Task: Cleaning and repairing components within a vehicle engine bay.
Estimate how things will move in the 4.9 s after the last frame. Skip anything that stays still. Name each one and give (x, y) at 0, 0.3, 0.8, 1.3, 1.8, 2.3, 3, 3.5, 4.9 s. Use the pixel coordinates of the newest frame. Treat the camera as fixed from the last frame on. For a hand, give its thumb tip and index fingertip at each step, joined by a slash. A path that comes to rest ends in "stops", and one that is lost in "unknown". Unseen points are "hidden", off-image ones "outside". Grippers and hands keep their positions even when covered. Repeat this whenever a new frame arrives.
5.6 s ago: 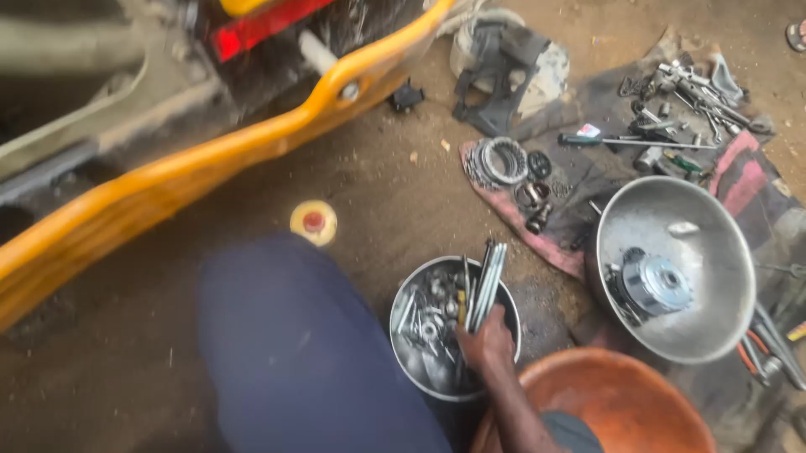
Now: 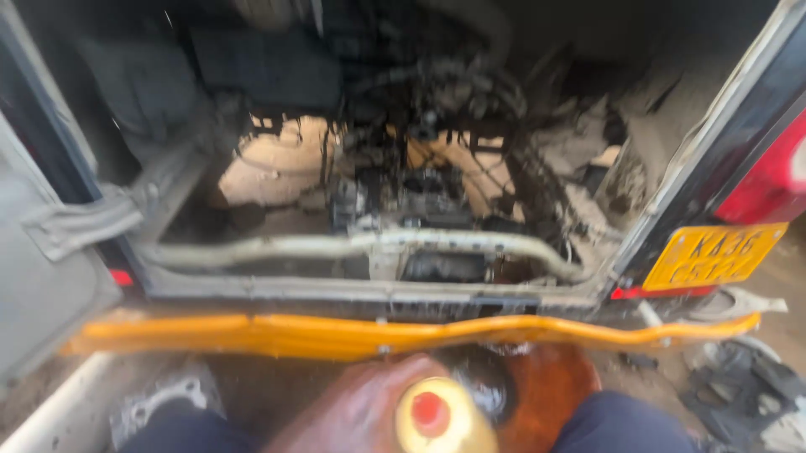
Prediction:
yellow squeeze bottle with red nozzle: (443, 419) (602, 360) (651, 98) (538, 111) (548, 114) (526, 103) (520, 98) (523, 94) (428, 104)
left hand: (433, 451)/(447, 379) (605, 427)/(572, 305) (511, 178)/(496, 150) (429, 150)/(435, 149) (453, 165)/(456, 170) (446, 170)/(454, 175) (433, 183)/(444, 192) (432, 188)/(434, 195) (450, 125)/(416, 80)

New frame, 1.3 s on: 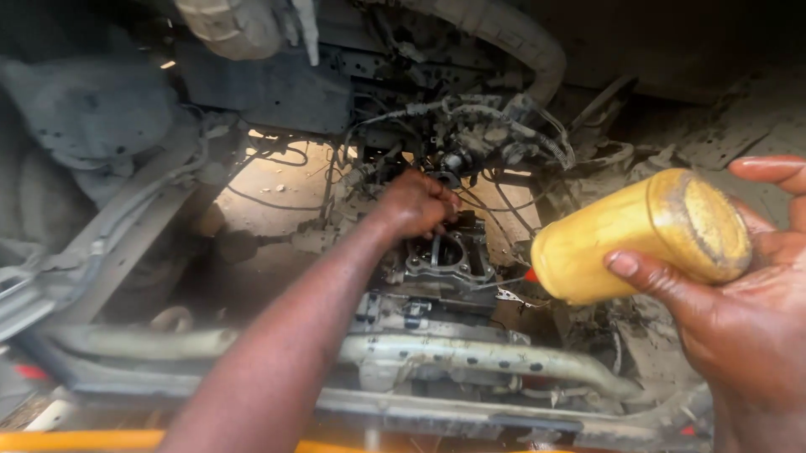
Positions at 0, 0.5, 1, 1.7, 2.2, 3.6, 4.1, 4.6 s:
yellow squeeze bottle with red nozzle: (640, 237) (640, 219) (622, 221) (616, 218) (625, 214) (459, 172) (440, 173) (458, 177)
left hand: (451, 214)/(458, 212) (481, 244)/(483, 244) (471, 246)/(480, 247) (451, 257)/(465, 268) (450, 271)/(452, 278) (488, 213)/(444, 132) (474, 213)/(432, 137) (489, 220)/(450, 135)
right hand: (637, 248)/(743, 164) (637, 248)/(645, 219) (608, 232)/(696, 157) (593, 232)/(665, 171) (593, 229)/(677, 167) unknown

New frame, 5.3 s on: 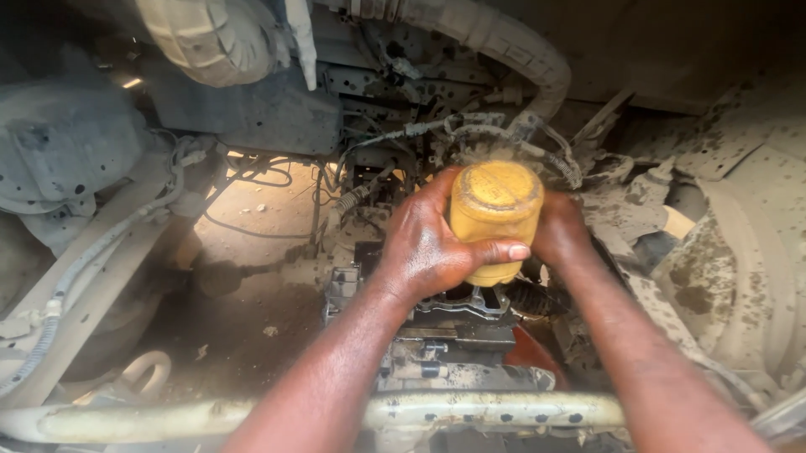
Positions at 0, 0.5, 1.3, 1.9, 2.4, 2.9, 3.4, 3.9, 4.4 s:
yellow squeeze bottle with red nozzle: (495, 219) (495, 207) (504, 216) (500, 184) (486, 177) stops
left hand: (526, 259)/(484, 176) (531, 249)/(494, 168) (534, 252)/(505, 181) (529, 228)/(482, 143) (409, 162)/(411, 180) (412, 228)/(423, 216) (407, 237)/(427, 229) (410, 237)/(433, 227) (421, 235)/(416, 231)
right hand: (514, 205)/(511, 207) (528, 216)/(516, 246) (505, 254)/(497, 260) (482, 254)/(482, 185) (454, 216)/(472, 166) (454, 217)/(464, 173) (464, 208)/(478, 164) (463, 212)/(480, 165) (458, 214)/(468, 169)

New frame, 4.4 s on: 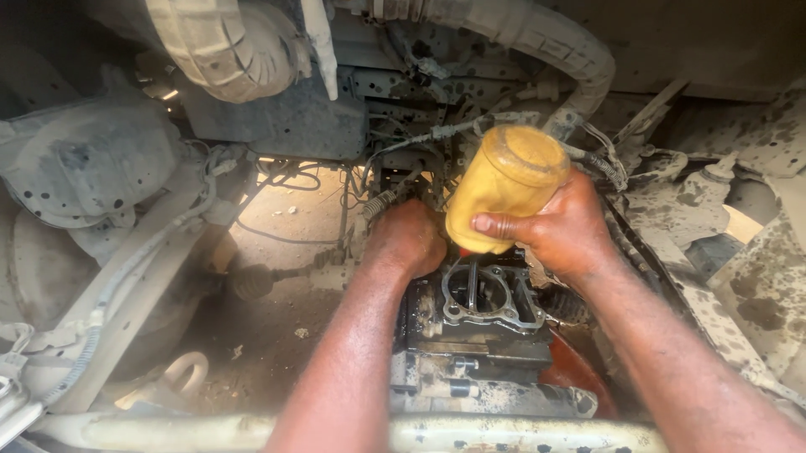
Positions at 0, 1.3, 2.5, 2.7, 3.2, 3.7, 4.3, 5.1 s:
yellow squeeze bottle with red nozzle: (505, 190) (491, 218) (486, 216) (490, 202) (505, 197) (626, 250) (604, 258) (593, 256)
left hand: (439, 247)/(434, 242) (465, 242)/(441, 245) (450, 243)/(428, 243) (435, 241)/(422, 239) (421, 230)/(418, 230) (418, 242)/(436, 238) (415, 235)/(431, 228) (608, 233)/(594, 209)
right hand: (476, 228)/(487, 179) (475, 254)/(475, 206) (463, 254)/(476, 195) (462, 241)/(483, 184) (486, 233)/(498, 177) (612, 245)/(618, 234) (596, 250)/(589, 251) (582, 251)/(570, 254)

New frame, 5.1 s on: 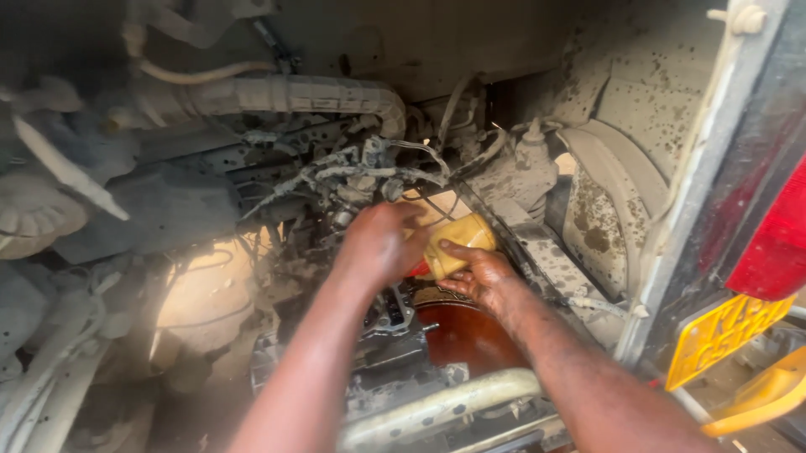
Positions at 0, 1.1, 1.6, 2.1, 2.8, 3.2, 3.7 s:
yellow squeeze bottle with red nozzle: (458, 245) (453, 253) (454, 255) (459, 256) (435, 226) (381, 209) (385, 221)
left hand: (427, 234)/(420, 215) (496, 262)/(459, 250) (496, 264)/(462, 252) (503, 265)/(467, 251) (364, 262)/(367, 274) (391, 269)/(389, 256) (403, 271)/(408, 260)
right hand: (443, 245)/(445, 248) (464, 309)/(459, 300) (446, 260)/(447, 255) (459, 261)/(459, 253) (419, 247)/(437, 206) (366, 248)/(373, 179) (369, 260)/(371, 185)

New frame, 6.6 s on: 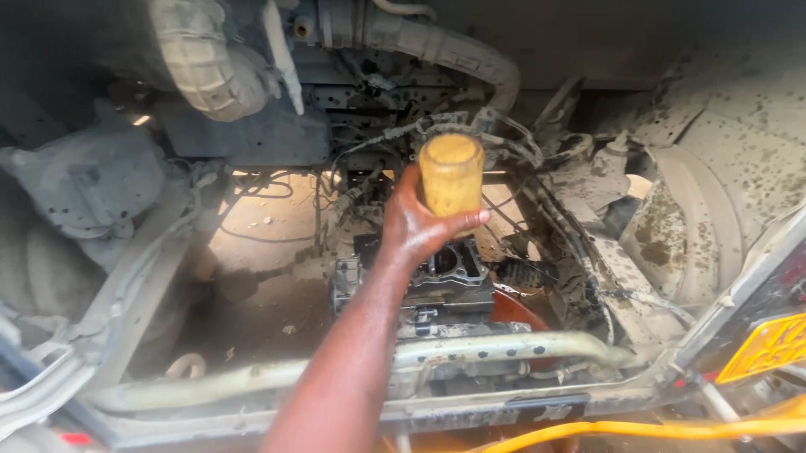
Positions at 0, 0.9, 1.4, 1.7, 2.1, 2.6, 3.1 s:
yellow squeeze bottle with red nozzle: (451, 180) (440, 233) (449, 236) (449, 240) (422, 234) (385, 221) (381, 219)
left hand: (486, 217)/(433, 169) (477, 274)/(437, 202) (486, 280)/(448, 202) (486, 284)/(449, 204) (458, 268)/(419, 199) (424, 254)/(376, 197) (429, 249)/(386, 192)

